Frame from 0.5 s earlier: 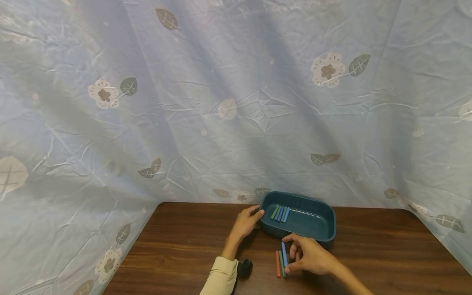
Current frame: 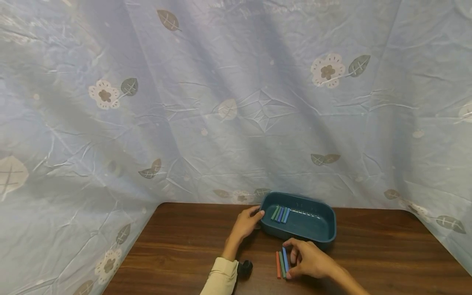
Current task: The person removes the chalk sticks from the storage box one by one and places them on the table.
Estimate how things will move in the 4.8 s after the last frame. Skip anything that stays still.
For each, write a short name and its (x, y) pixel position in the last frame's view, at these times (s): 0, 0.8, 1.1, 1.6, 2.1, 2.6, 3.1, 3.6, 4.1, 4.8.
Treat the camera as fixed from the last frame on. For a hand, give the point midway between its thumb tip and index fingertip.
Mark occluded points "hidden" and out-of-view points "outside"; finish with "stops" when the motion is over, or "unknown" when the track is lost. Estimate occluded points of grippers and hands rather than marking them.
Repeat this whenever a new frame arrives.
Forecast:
right hand: (283, 259) (284, 263) (284, 263) (283, 260) (280, 246) (280, 232) (281, 219) (285, 214) stops

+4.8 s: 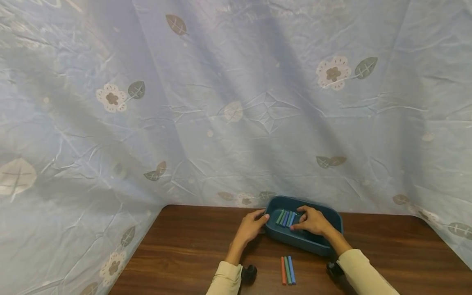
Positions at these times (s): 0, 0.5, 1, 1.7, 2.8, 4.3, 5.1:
blue chalk stick: (292, 220) (292, 220) (292, 220) (291, 223) (291, 221) (293, 215) (292, 240)
right hand: (293, 218) (292, 223) (291, 223) (291, 223) (291, 221) (294, 215) (293, 238)

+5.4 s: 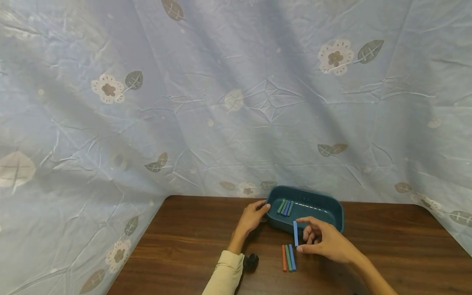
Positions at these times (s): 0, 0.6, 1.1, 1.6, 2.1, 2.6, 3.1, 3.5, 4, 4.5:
blue chalk stick: (296, 234) (297, 250) (299, 253) (300, 255) (298, 257) stops
right hand: (296, 232) (298, 247) (299, 251) (299, 253) (297, 256) (297, 258) (296, 257) (295, 254) (295, 245) (294, 231)

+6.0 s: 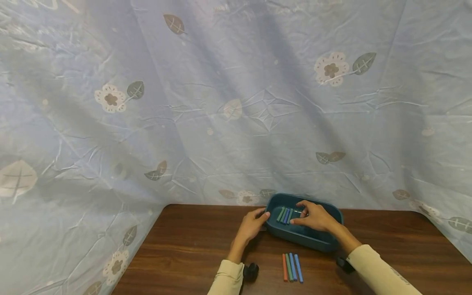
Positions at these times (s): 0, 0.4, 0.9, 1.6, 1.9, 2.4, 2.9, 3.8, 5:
green chalk stick: (290, 216) (290, 216) (290, 216) (290, 216) (290, 216) (290, 215) (289, 213) (288, 213) (290, 230)
right hand: (293, 213) (293, 214) (293, 216) (289, 217) (288, 216) (288, 215) (287, 214) (285, 212) (288, 228)

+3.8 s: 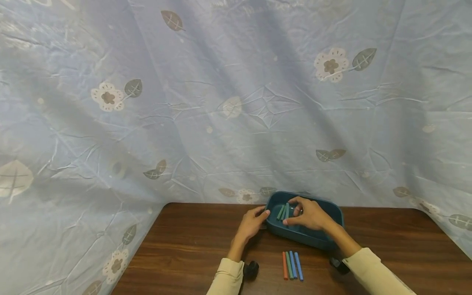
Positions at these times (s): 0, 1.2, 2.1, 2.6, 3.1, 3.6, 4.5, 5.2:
green chalk stick: (288, 211) (290, 229) (295, 248) (298, 252) (303, 257) (303, 263) stops
right hand: (285, 211) (288, 227) (293, 246) (296, 251) (300, 256) (301, 262) (301, 264) (299, 258)

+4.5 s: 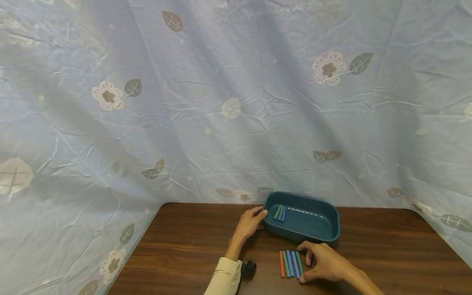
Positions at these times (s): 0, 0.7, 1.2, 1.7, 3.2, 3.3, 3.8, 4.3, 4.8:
right hand: (298, 263) (296, 257) (293, 250) (292, 239) (286, 212) (285, 212) (283, 210) stops

